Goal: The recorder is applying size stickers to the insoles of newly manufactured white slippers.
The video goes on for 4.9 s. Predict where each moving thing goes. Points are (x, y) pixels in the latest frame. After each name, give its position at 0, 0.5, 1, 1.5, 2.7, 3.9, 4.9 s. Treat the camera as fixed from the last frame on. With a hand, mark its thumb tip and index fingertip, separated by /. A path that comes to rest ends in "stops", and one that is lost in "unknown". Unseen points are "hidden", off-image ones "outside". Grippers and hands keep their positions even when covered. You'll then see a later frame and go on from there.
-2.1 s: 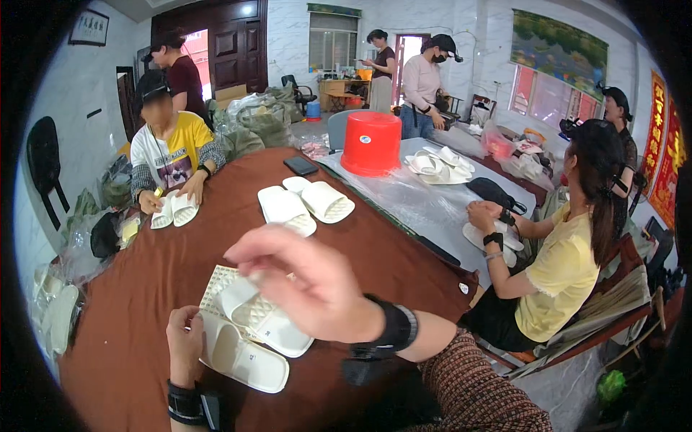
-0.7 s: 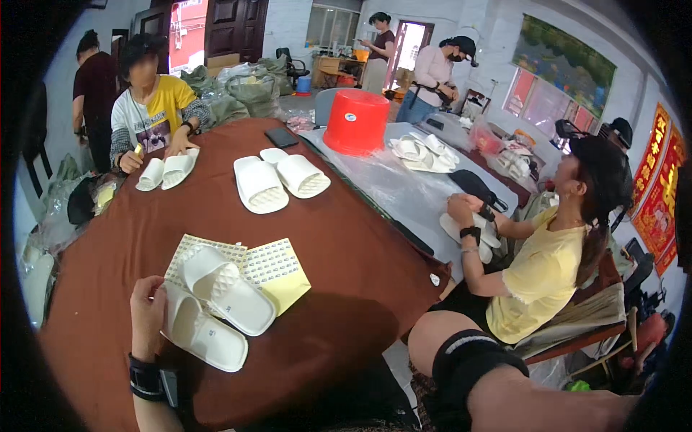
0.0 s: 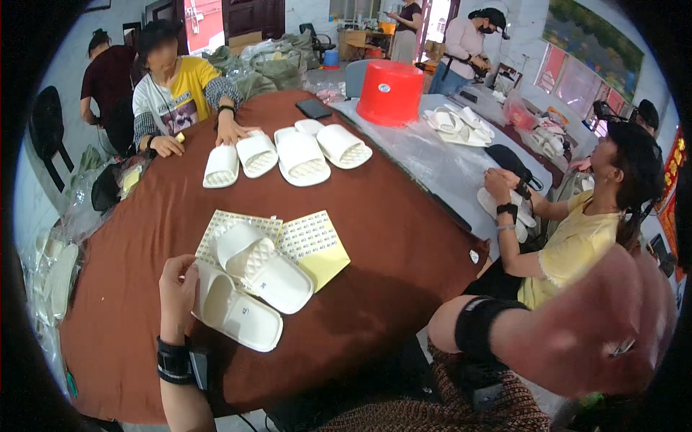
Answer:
left hand: (191, 267)/(192, 261) (190, 268)/(192, 261) (196, 272)/(199, 264) (197, 274)/(199, 264) (200, 277)/(201, 266) (230, 294)/(236, 277) (230, 292)/(227, 265)
right hand: (626, 318)/(650, 280) (265, 226)/(258, 208) (260, 249)/(256, 235) (267, 239)/(261, 226) (267, 244)/(261, 231) (276, 233)/(270, 221) (304, 202)/(300, 196)

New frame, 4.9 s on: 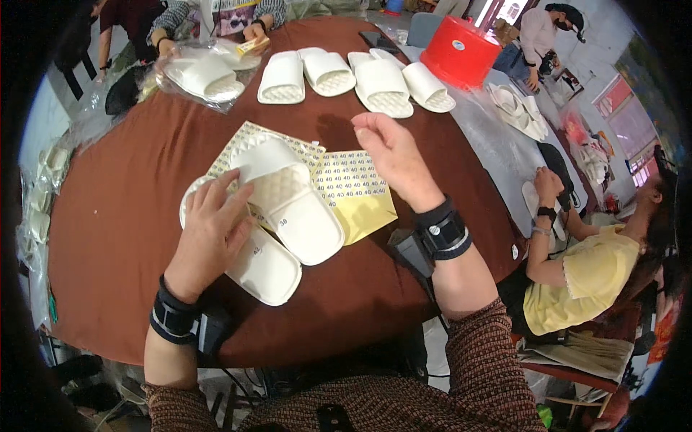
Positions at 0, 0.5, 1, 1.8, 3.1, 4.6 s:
left hand: (244, 223)/(248, 190) (236, 215)/(236, 185) (214, 198)/(207, 169) (200, 196)/(200, 162) (207, 190)/(215, 158) (266, 249)/(272, 225)
right hand: (360, 134)/(354, 126) (358, 159)/(358, 145) (359, 167)/(360, 152) (365, 160)/(363, 150) (344, 162)/(338, 145) (326, 246)/(308, 203)

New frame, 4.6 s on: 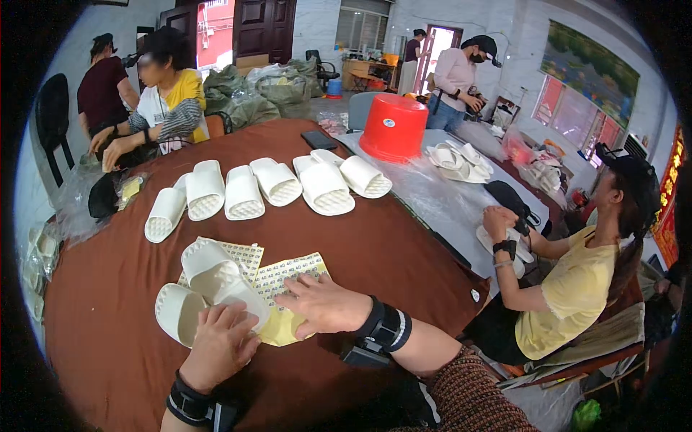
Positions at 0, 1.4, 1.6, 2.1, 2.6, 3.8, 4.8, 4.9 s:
left hand: (252, 343)/(253, 323) (260, 353)/(263, 336) (260, 353)/(263, 340) (260, 355)/(262, 342) (258, 352)/(261, 340) (264, 364)/(264, 352) (264, 370)/(270, 360) (263, 370)/(269, 361)
right hand: (303, 335)/(280, 302) (307, 328)/(283, 305) (308, 317)/(294, 296) (322, 310)/(304, 289) (339, 288)/(325, 258) (295, 318)/(296, 314) stops

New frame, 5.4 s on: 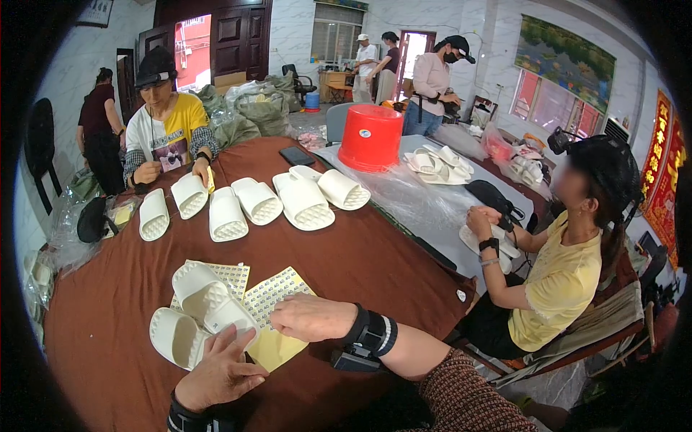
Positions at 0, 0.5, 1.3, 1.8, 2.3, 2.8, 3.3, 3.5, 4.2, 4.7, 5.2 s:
left hand: (260, 385)/(263, 377) (260, 385)/(262, 377) (260, 384)/(260, 379) (261, 384)/(260, 378) (261, 384)/(260, 377) (260, 382)/(256, 372) (260, 384)/(260, 375) (261, 384)/(261, 376) (260, 382)/(256, 375) (265, 374)/(265, 360) (283, 395)/(289, 377)
right hand: (282, 328)/(284, 326) (283, 328)/(284, 326) (283, 329)/(284, 325) (284, 329)/(285, 325) (284, 329)/(285, 325) (285, 330)/(286, 325) (284, 330)/(284, 325) (284, 329)/(285, 325) (284, 328)/(286, 324) (290, 297)/(285, 290) (292, 307)/(285, 299)

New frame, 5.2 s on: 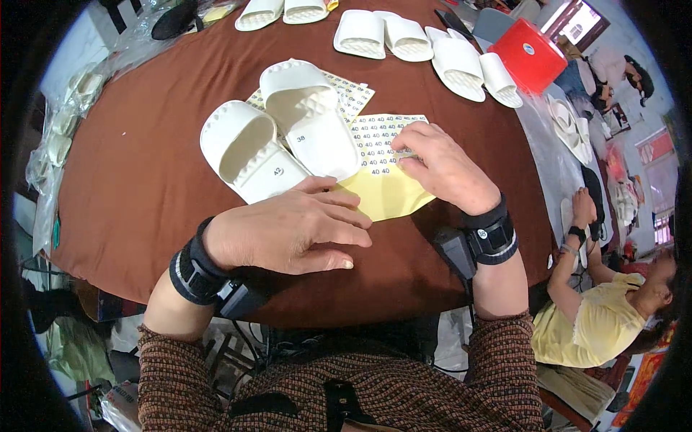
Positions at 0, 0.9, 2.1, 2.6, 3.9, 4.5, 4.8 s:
white slipper: (255, 158) (271, 163) (331, 162) (349, 164) (349, 161) (344, 165) (340, 162)
white slipper: (309, 120) (311, 114) (437, 127) (439, 136) (433, 142) (417, 152) (416, 130)
left hand: (343, 266)/(362, 245) (256, 123)/(250, 94) (344, 115)/(322, 91) (366, 124)/(346, 101) (346, 167)/(347, 103) (335, 161)/(339, 104) (312, 154)/(328, 106)
right hand: (405, 162)/(401, 148) (328, 132)/(319, 116) (458, 115)/(449, 95) (463, 126)/(454, 109) (457, 134)/(449, 108) (440, 124)/(430, 110) (373, 154)/(364, 142)

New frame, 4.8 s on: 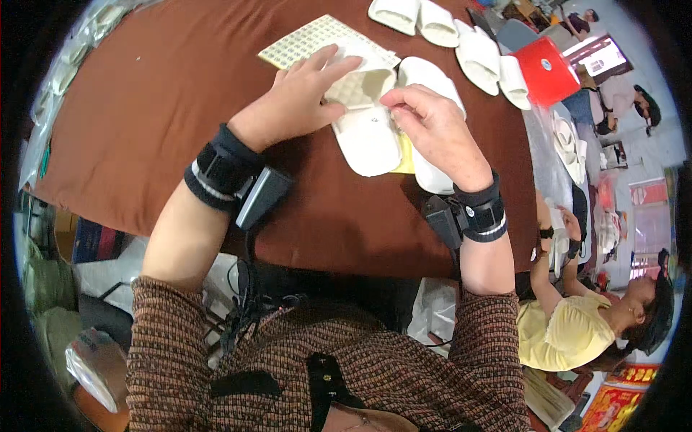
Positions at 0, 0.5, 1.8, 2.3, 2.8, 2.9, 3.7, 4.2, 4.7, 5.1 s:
white slipper: (363, 112) (371, 109) (360, 112) (364, 111) (378, 105) (376, 111) (384, 118) stops
left hand: (334, 103)/(362, 61) (343, 52)/(345, 45) (339, 105)/(345, 99) (340, 113)/(348, 105) (358, 121)/(356, 118) (361, 120)/(361, 118) (371, 115)/(371, 116) stops
right hand: (398, 111)/(390, 99) (400, 112)/(391, 102) (386, 117)/(380, 111) (382, 121)/(379, 114) (400, 123)/(403, 120) (402, 125)/(405, 121) (409, 127)/(408, 122) (409, 127)/(408, 122) (411, 128)/(407, 124) (408, 111)/(403, 106)

